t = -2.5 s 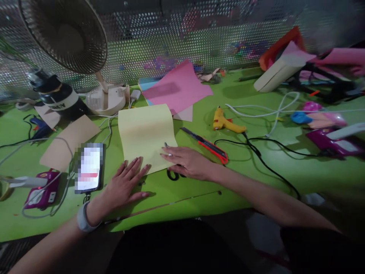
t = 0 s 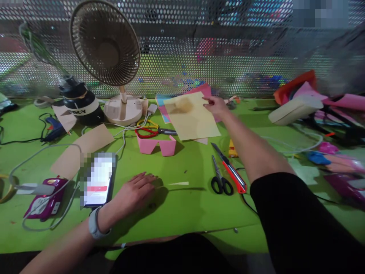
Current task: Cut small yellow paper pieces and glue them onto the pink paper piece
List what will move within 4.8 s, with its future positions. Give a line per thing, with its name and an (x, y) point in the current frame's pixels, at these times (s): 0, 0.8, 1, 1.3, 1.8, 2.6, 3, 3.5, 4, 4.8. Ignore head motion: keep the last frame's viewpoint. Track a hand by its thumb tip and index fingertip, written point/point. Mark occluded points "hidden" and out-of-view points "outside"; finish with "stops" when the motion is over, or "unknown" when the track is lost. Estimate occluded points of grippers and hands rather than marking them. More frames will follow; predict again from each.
yellow paper strip: (170, 185) (171, 184) (171, 185) (171, 185) (171, 185) (165, 186) (170, 160) (159, 175) (159, 179) (172, 182)
red-handled scissors: (155, 132) (155, 132) (155, 132) (156, 131) (159, 131) (163, 131) stops
left hand: (152, 191)/(156, 190) (152, 191)/(155, 190) (153, 192)/(156, 190) (153, 193)/(157, 191) (153, 194)/(156, 193) (151, 191)/(154, 188) (143, 172)/(149, 171) (163, 176)/(166, 181) (167, 181)/(165, 187) (175, 191)/(177, 191)
right hand: (202, 106)/(200, 99) (209, 106)/(208, 98) (196, 112)/(194, 110) (175, 140)/(177, 136) (177, 135)/(183, 132) (175, 190)/(178, 194) (184, 177)/(178, 180) (172, 187)/(168, 196) (174, 202)/(167, 201) (176, 186)/(173, 182)

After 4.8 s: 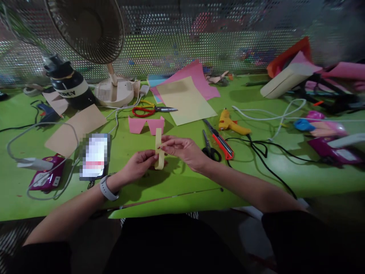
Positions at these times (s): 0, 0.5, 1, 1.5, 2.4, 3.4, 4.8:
yellow paper strip: (159, 150) (161, 153) (160, 157) (160, 158) (160, 158) (164, 145) (156, 163)
left hand: (162, 158)/(166, 159) (158, 155)/(162, 155) (163, 163)/(161, 164) (163, 161)/(160, 167) (164, 161)/(160, 169) (160, 158)/(156, 163) (155, 167)/(152, 172)
right hand: (161, 151)/(160, 149) (160, 149)/(159, 147) (160, 149)/(158, 132) (160, 149)/(158, 138) (161, 148)/(159, 139) (173, 133)/(174, 126) (157, 165)/(160, 169)

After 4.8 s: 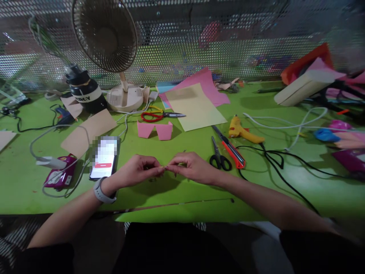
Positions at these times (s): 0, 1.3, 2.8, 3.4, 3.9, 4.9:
yellow paper strip: (164, 167) (176, 167) (146, 151) stops
black-handled scissors: (218, 156) (218, 156) (217, 155) (201, 160) (201, 161) (179, 159)
left hand: (164, 171)/(160, 176) (162, 159)/(161, 161) (149, 150)/(147, 150) (151, 151)/(148, 153) stops
right hand: (165, 169)/(167, 173) (165, 166)/(170, 172) (221, 158)/(225, 158) (202, 166)/(203, 161) (209, 169)/(213, 168) (189, 154)/(179, 168)

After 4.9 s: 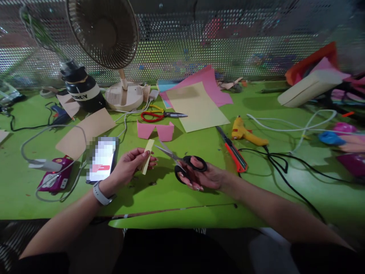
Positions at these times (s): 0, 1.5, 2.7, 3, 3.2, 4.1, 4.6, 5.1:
yellow paper strip: (147, 156) (152, 165) (151, 162) (153, 160) (154, 159) (163, 161) (165, 167) (163, 170)
black-handled scissors: (181, 163) (182, 165) (186, 155) (189, 155) (190, 157) (187, 154) stops
left hand: (150, 154)/(150, 154) (157, 162)/(155, 165) (155, 160)/(153, 163) (157, 160)/(152, 161) (158, 159)/(152, 162) (163, 159)/(161, 150) (170, 159)/(168, 164) (168, 160)/(168, 164)
right hand: (192, 158)/(181, 172) (192, 162)/(181, 172) (183, 162)/(189, 160) (192, 161)/(198, 159) (195, 161)/(196, 156) (168, 155)/(172, 157) (169, 154)/(167, 155) (169, 159)/(163, 159)

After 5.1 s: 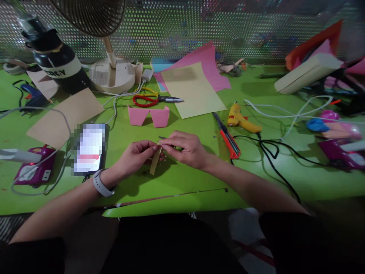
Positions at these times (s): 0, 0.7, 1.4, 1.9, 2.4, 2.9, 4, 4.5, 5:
yellow paper strip: (156, 159) (159, 161) (153, 160) (159, 151) (161, 148) stops
left hand: (161, 148)/(161, 153) (159, 146)/(159, 151) (164, 156)/(161, 153) (164, 155)/(160, 158) (163, 153)/(160, 155) stops
right hand: (162, 148)/(156, 147) (163, 152)/(155, 146) (159, 148)/(165, 152) (159, 150)/(163, 152) (161, 148)/(162, 150) (162, 147)/(162, 149) (162, 147)/(163, 149) (161, 150)/(162, 152) (160, 149)/(162, 149)

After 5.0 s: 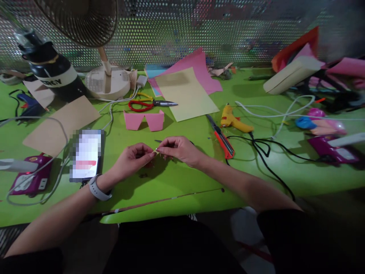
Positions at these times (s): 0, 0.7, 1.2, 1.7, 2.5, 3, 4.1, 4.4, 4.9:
yellow paper strip: (155, 151) (157, 151) (157, 149) (151, 142) (142, 135) (144, 139) (146, 139) (149, 143) (145, 148)
left hand: (157, 156)/(154, 156) (158, 155)/(155, 157) (158, 154)/(155, 156) (152, 147)/(151, 146) (143, 140)/(142, 142) (146, 144)/(146, 142) (147, 145)/(146, 143) (149, 149)/(150, 144) (145, 146)/(148, 144)
right hand: (156, 153)/(158, 152) (158, 146)/(161, 155) (159, 145)/(166, 152) (187, 151)/(188, 148) (185, 151)/(177, 162) (185, 148)/(176, 162) (184, 150)/(175, 162) stops

